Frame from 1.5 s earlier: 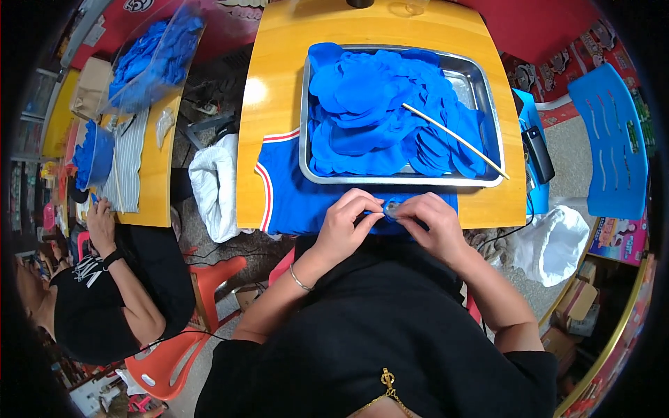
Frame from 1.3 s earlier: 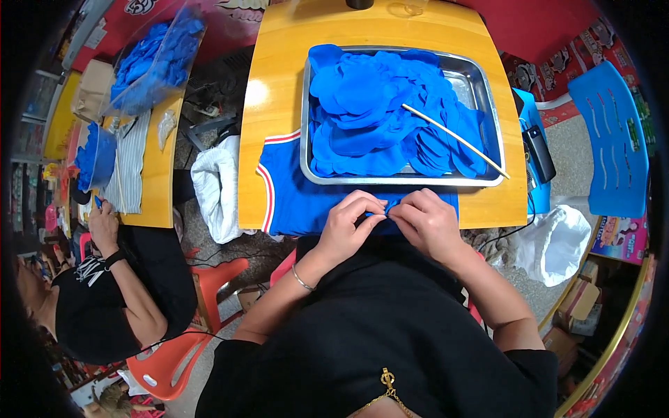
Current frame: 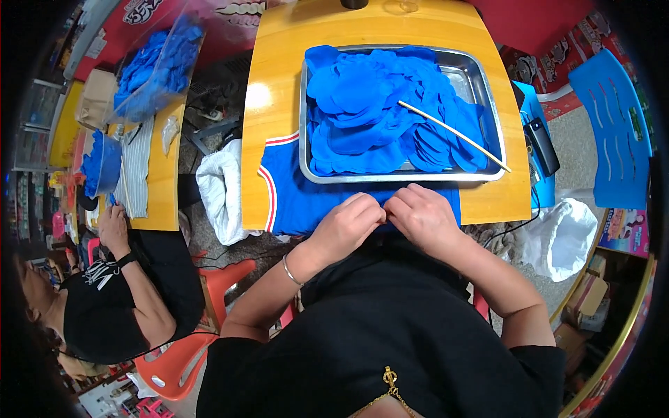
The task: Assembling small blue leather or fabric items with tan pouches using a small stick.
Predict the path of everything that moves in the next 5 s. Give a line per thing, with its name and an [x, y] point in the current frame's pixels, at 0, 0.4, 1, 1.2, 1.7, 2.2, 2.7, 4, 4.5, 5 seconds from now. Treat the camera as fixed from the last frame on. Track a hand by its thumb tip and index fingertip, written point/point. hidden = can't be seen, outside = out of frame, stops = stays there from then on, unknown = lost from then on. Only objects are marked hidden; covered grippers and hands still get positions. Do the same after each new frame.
small blue fabric cover: [387, 209] [386, 216] [384, 226] [389, 211] [382, 217] [382, 217] [378, 208] [390, 184] [365, 193] [359, 190]
left hand: [381, 220]/[380, 216] [374, 220]/[375, 215] [376, 225]/[374, 216] [375, 217]/[375, 212] [370, 217]/[375, 210] [376, 229]/[378, 214] [366, 218]/[368, 211] [376, 196]/[376, 170] [318, 160]/[380, 141] [313, 154]/[379, 132]
right hand: [399, 213]/[398, 208] [400, 219]/[399, 214] [398, 231]/[392, 215] [406, 216]/[400, 203] [400, 215]/[399, 202] [398, 215]/[401, 206] [395, 207]/[398, 200] [409, 175]/[412, 160] [390, 174]/[396, 161] [388, 170]/[382, 133]

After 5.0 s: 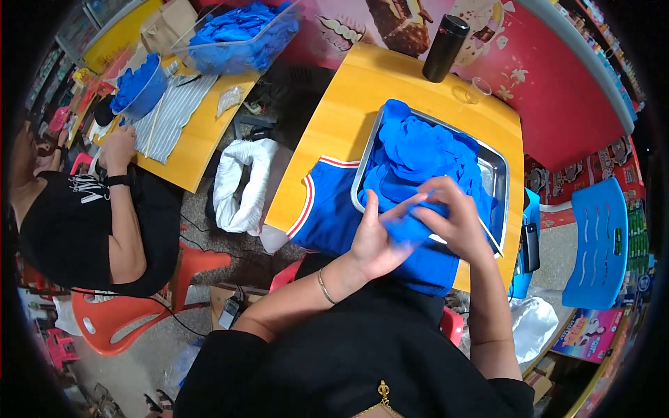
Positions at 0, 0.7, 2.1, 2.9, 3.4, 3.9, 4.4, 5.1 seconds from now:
small blue fabric cover: [411, 226] [415, 220] [414, 205] [435, 216] [394, 231] [384, 215] [379, 210] [384, 209]
thin wooden stick: [478, 219] [478, 219] [478, 219] [478, 219] [478, 219] [475, 203] [433, 227] [411, 228]
left hand: [370, 185]/[427, 190] [369, 192]/[419, 185] [407, 206]/[407, 194] [378, 189]/[418, 199] [389, 200]/[412, 198] [372, 184]/[398, 178] [364, 179]/[392, 173] [364, 184]/[388, 164]
right hand: [438, 219]/[445, 192] [396, 235]/[420, 198] [424, 218]/[448, 182] [443, 211]/[448, 194] [424, 251]/[429, 229] [485, 213]/[486, 206] [452, 240]/[449, 224] [419, 243]/[418, 225]

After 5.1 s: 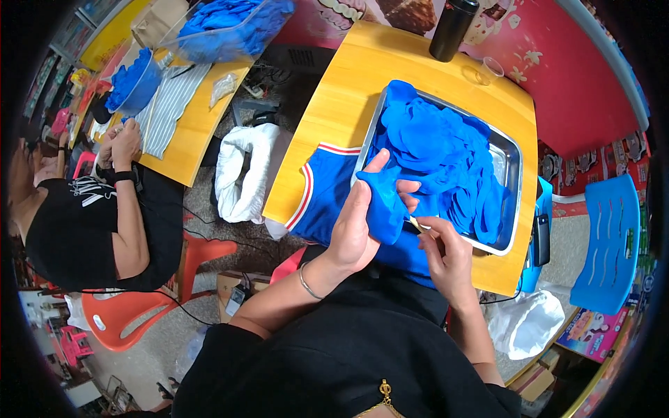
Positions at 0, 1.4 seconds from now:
thin wooden stick: [415, 223] [399, 217]
left hand: [361, 178]/[389, 154] [377, 182]/[390, 155]
right hand: [423, 238]/[423, 219] [412, 226]/[410, 211]

